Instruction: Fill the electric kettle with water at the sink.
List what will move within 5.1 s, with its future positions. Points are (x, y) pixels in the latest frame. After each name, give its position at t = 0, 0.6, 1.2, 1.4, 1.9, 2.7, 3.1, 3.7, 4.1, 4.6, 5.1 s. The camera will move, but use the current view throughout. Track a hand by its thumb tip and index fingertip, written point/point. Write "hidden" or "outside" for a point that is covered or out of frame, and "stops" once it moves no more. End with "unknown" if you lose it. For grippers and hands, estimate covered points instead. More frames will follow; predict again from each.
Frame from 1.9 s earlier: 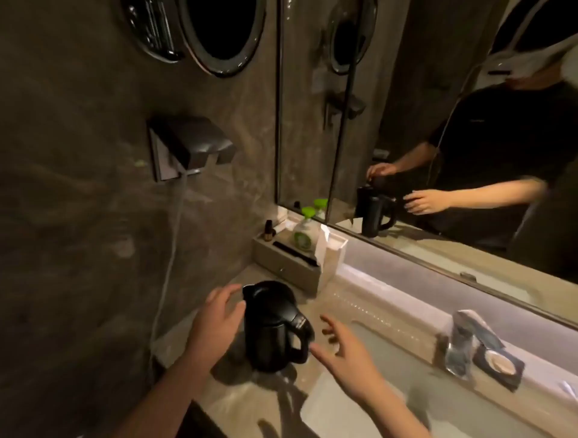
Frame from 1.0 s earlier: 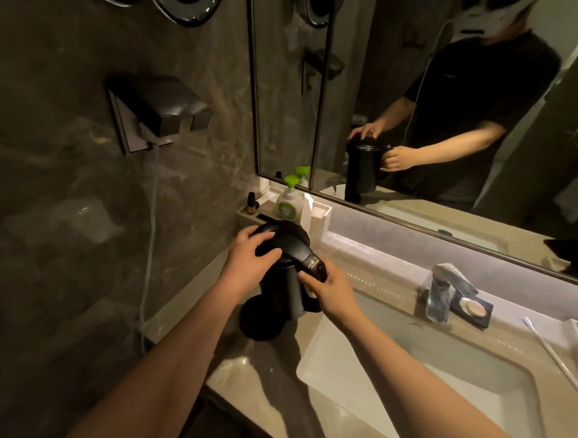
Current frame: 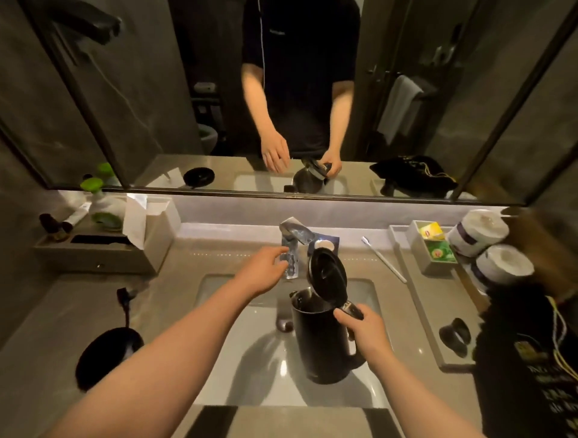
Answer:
black electric kettle: (322, 332) (304, 308) (298, 304) stops
left hand: (286, 261)/(289, 248) (304, 240)/(304, 232) (302, 231)/(299, 230) (293, 236)/(300, 229) (287, 241)/(299, 227) (289, 245)/(299, 226) stops
right hand: (334, 312)/(340, 318) (321, 296)/(328, 305) (319, 291)/(320, 295) (319, 292)/(323, 298) (316, 292)/(319, 299) (316, 291)/(320, 297) (315, 292)/(319, 297) (316, 292)/(320, 300) (314, 294)/(319, 300) stops

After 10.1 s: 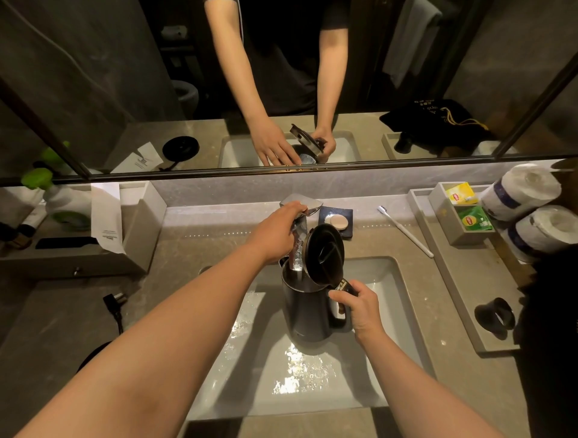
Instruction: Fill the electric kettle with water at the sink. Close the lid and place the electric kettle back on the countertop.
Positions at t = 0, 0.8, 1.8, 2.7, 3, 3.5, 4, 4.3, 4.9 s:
black electric kettle: (309, 302) (308, 302) (308, 301) (311, 303) (327, 312) (374, 321) (389, 328) (360, 331) (125, 391)
left hand: (289, 233)/(306, 205) (290, 232)/(306, 207) (289, 228)/(307, 205) (285, 234)/(310, 216) (338, 242)/(339, 218) (346, 264)/(356, 245) (348, 276)/(352, 246) (305, 280)/(305, 268) (21, 386)/(45, 359)
right hand: (329, 294)/(337, 298) (329, 294)/(337, 297) (328, 294)/(336, 297) (333, 297)/(343, 302) (347, 305)/(358, 309) (409, 324)/(416, 325) (442, 324)/(445, 321) (416, 326)/(418, 314) (170, 343)/(184, 335)

